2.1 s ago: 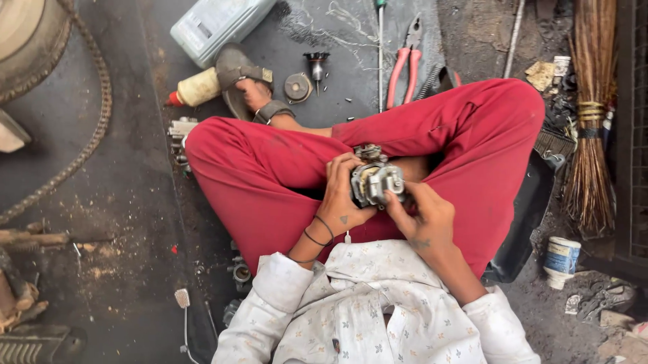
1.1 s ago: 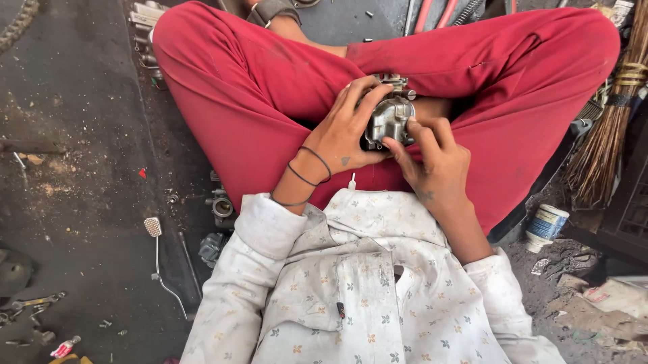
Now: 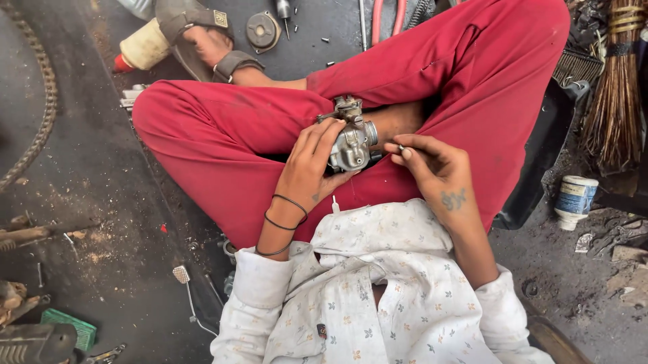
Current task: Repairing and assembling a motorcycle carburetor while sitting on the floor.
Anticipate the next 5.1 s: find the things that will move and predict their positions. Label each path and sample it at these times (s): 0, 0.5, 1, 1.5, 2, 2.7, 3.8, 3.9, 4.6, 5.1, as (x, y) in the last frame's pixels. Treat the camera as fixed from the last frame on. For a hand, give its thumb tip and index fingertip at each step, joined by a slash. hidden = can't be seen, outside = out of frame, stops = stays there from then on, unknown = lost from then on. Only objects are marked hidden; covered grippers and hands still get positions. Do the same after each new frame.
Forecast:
metal carburetor: (349, 142) (348, 150) (347, 147) (346, 143) (333, 126) (327, 118) (337, 130) (339, 136) (352, 162) (350, 161)
small metal screw: (401, 148) (397, 144) (372, 148) hidden hidden hidden hidden hidden hidden hidden
left hand: (356, 170)/(343, 120) (350, 180)/(341, 130) (351, 178)/(341, 129) (348, 177)/(340, 125) (335, 163)/(330, 119) (324, 146)/(326, 113) (339, 174)/(320, 118) (342, 177)/(322, 122) (350, 184)/(327, 136) (354, 183)/(329, 137)
right hand: (408, 154)/(401, 139) (400, 146)/(391, 132) (377, 152)/(376, 141) (372, 149)/(369, 136) (376, 152)/(377, 144) (299, 39)/(297, 19) (303, 39)/(298, 37) (321, 72)/(319, 74) (334, 159)/(327, 152) (335, 157)/(332, 150)

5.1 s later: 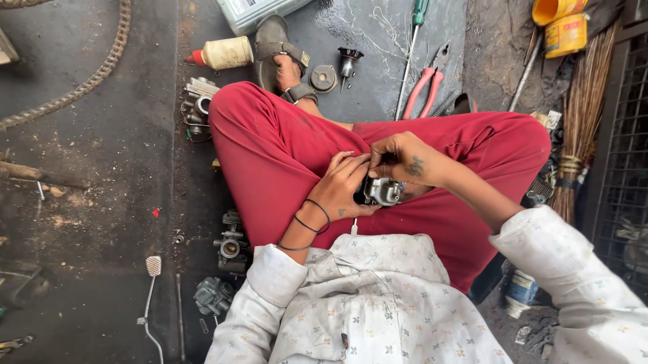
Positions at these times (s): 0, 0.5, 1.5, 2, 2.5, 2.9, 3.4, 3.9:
metal carburetor: (383, 188) (382, 188) (384, 176) (381, 180) (383, 175) (386, 172) (385, 169) (388, 166)
left hand: (378, 208)/(373, 164) (374, 210)/(372, 167) (377, 199)/(373, 154) (376, 199)/(372, 154) (375, 203)/(372, 153) (374, 201)/(373, 151) (372, 197)/(373, 146) (373, 192)/(374, 145)
right hand: (376, 179)/(376, 173) (382, 175)/(375, 168) (398, 214)/(394, 204) (396, 210)/(393, 207) (380, 206)/(383, 199) (378, 202)/(382, 195) (375, 196)/(379, 189) (376, 198)/(379, 185)

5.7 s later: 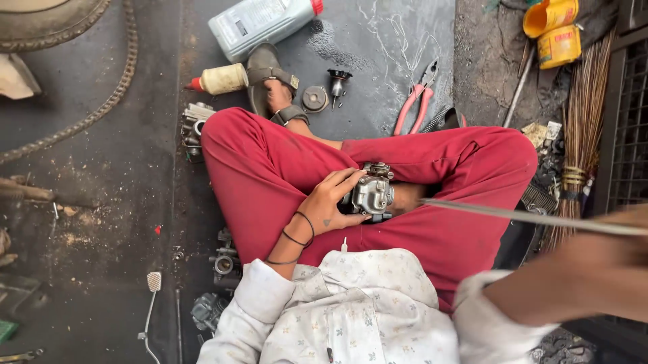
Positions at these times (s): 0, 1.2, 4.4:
long green-handled screwdriver: hidden (502, 184) (504, 134)
left hand: (365, 216)/(364, 168) (364, 210)/(362, 166) (374, 205)/(372, 162)

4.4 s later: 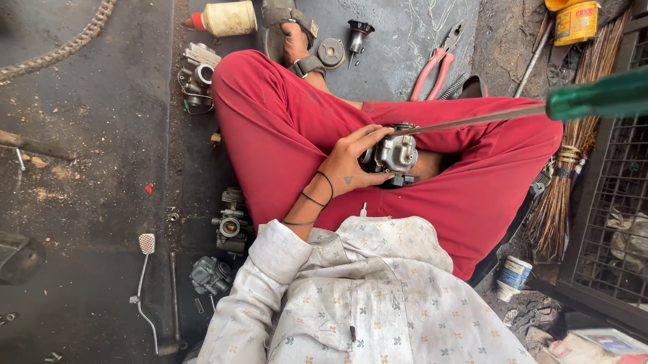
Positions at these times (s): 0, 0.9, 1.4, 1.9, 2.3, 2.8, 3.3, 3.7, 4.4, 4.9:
metal carburetor: (396, 153) (399, 153) (401, 148) (399, 144) (401, 142) (399, 138) stops
long green-handled screwdriver: (526, 111) (512, 117) (554, 111) (645, 79) outside (634, 92) (607, 104) (607, 114) (623, 94) (639, 91)
left hand: (388, 176)/(392, 129) (390, 175)/(394, 128) (393, 172)/(401, 126) (388, 163)/(392, 116) (389, 161)/(393, 114) (390, 158)/(394, 111) (392, 160)/(400, 113) (390, 159)/(399, 113) (391, 159)/(399, 111) (390, 157)/(397, 108)
right hand: (615, 164)/(613, 148) (637, 89)/(632, 72) outside outside outside outside outside outside outside outside

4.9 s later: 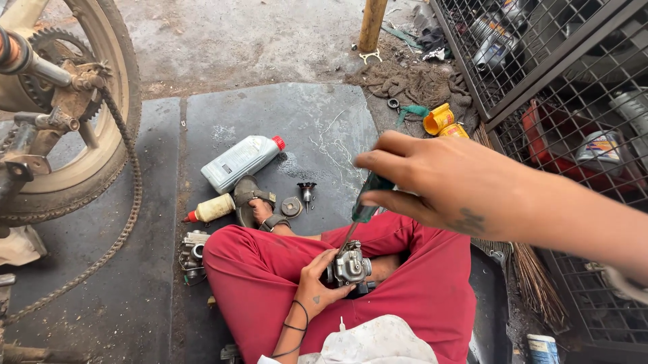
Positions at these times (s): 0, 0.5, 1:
metal carburetor: (350, 266) (351, 267) (360, 275)
long green-handled screwdriver: (360, 214) (364, 215) (385, 235)
right hand: (376, 204)/(384, 175) (386, 210)/(379, 178) (406, 236)/(416, 196)

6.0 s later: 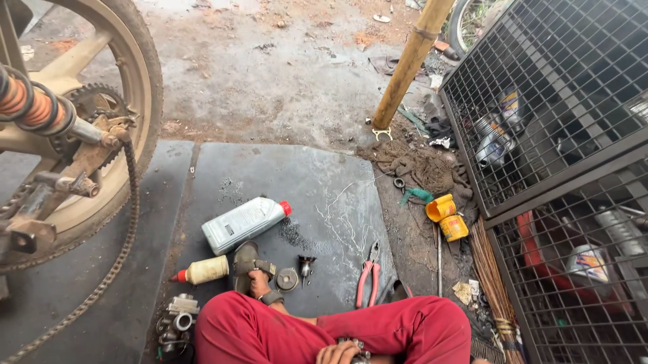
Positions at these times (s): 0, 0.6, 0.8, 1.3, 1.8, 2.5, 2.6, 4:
metal carburetor: hidden outside (377, 363) outside (378, 360) (379, 357) (381, 358) (360, 350)
right hand: outside/(529, 349) outside outside outside outside outside outside outside

